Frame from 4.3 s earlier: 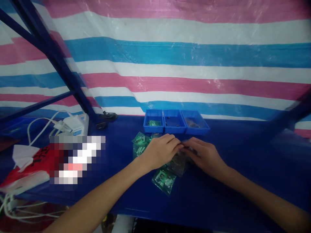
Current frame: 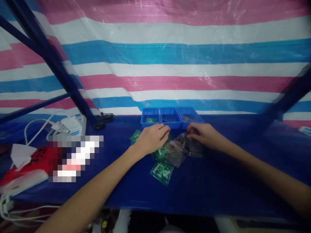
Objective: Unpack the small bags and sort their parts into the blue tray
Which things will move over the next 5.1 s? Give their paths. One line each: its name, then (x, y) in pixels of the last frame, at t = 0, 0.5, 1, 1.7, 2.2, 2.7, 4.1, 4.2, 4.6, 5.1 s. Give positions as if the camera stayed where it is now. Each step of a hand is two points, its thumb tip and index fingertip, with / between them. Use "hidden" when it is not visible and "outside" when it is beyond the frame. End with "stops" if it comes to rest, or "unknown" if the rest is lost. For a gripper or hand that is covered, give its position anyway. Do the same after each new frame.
clear bag of black parts: (190, 138) (188, 134) (181, 142) (182, 139) (181, 138) (182, 140) (177, 138) stops
left hand: (168, 133)/(169, 132) (171, 135)/(174, 132) (176, 139)/(178, 137) (178, 138)/(181, 129) (176, 136)/(178, 133) (178, 140)/(181, 133) (171, 136)/(172, 137) (171, 137)/(174, 136) stops
right hand: (188, 136)/(188, 134) (193, 125)/(191, 125) (182, 134)/(180, 134) (185, 133)/(184, 134) (185, 132)/(180, 133) (183, 135)/(183, 138) (183, 142)/(177, 140) (183, 142)/(176, 140) stops

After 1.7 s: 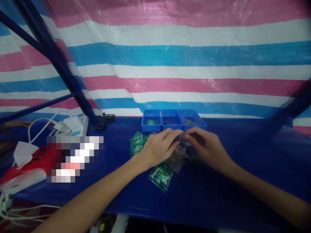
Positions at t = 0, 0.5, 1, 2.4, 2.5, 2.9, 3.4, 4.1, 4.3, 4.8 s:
left hand: (178, 142)/(183, 133) (177, 140)/(179, 136) (179, 144)/(182, 136) (171, 140)/(173, 140) (172, 141)/(175, 140) (170, 142)/(176, 143) (170, 142)/(174, 142) (171, 141)/(176, 138) stops
right hand: (187, 136)/(185, 138) (187, 136)/(181, 137) (184, 139)/(184, 142) (184, 146)/(178, 144) (184, 146)/(177, 143) (185, 142)/(180, 141) (183, 143)/(178, 143) (181, 142)/(182, 144) (182, 142)/(182, 144) (187, 143)/(184, 147)

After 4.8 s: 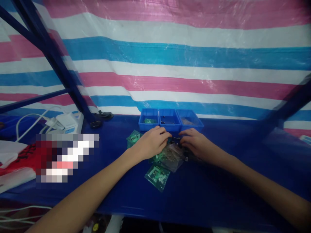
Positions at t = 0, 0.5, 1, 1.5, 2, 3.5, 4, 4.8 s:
clear bag of black parts: (175, 140) (178, 142) (177, 146) (177, 147) (178, 148) hidden hidden hidden
small green parts bag: (134, 137) (134, 137) (134, 137) (134, 137) (134, 137) (140, 138) (141, 136) (172, 137)
left hand: (168, 140)/(172, 137) (175, 142)/(178, 137) (176, 141)/(174, 138) (175, 139)/(179, 135) (178, 140)/(176, 140) (133, 138)/(141, 137) (141, 132)/(140, 131) (167, 124)/(168, 133)
right hand: (184, 142)/(181, 147) (182, 138)/(181, 139) (179, 141)/(176, 139) (180, 140)/(179, 144) (182, 138)/(179, 139) (171, 161)/(163, 149) (173, 156)/(165, 146) (180, 142)/(174, 136)

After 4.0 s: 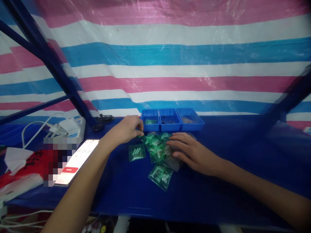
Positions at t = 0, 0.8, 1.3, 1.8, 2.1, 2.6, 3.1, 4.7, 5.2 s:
small green parts bag: (142, 137) (172, 137) (178, 131) (176, 132) (176, 133) (172, 123) (151, 116) stops
left hand: (142, 133)/(141, 133) (167, 124)/(168, 133) (172, 140)/(176, 125) (172, 136)/(176, 131) (172, 134)/(173, 126) (167, 125)/(164, 125) (145, 113)/(143, 113) unknown
right hand: (174, 156)/(166, 145) (181, 141)/(175, 135) (184, 131)/(184, 138) (180, 139)/(179, 136) (183, 133)/(181, 130) (177, 123)/(177, 126) (161, 110)/(162, 109) (184, 136)/(178, 131) (185, 135)/(178, 130)

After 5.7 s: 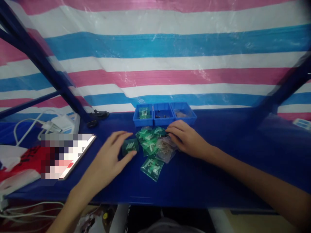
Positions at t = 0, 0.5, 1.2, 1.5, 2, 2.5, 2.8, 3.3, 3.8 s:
small green parts bag: (130, 146) (128, 145) (160, 127) (167, 125) (169, 129) (164, 130) (163, 126) (155, 116) (156, 121)
right hand: (171, 136)/(164, 133) (170, 136)/(162, 134) (173, 134)/(166, 129) (172, 130)/(172, 132) (172, 132)/(170, 134) (170, 131)/(172, 123) (167, 136)/(167, 128) (161, 117)/(158, 108) (159, 122)/(157, 119)

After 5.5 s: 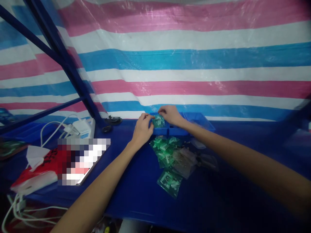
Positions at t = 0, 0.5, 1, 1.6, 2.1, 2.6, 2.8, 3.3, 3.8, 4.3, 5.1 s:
small green parts bag: (173, 141) (173, 141) (175, 142) (179, 138) (182, 135) (182, 133) (182, 134) (181, 132) (187, 133) (184, 132) (183, 134)
left hand: (151, 123)/(155, 118) (167, 133)/(171, 131) (178, 146)/(176, 139) (176, 137)/(176, 136) (178, 138)/(182, 130) (173, 135)/(181, 130) (173, 135)/(181, 131) (174, 133)/(180, 129) (174, 137)/(187, 127) (177, 137)/(183, 129) (181, 139)/(179, 135)
right hand: (162, 112)/(158, 113) (178, 135)/(174, 136) (186, 143)/(181, 145) (184, 143)/(179, 138) (188, 138)/(187, 138) (188, 135)/(188, 138) (188, 136)/(187, 128) (189, 138)/(184, 129) (190, 133)/(191, 141) (190, 135)/(186, 139) (188, 136)/(186, 135)

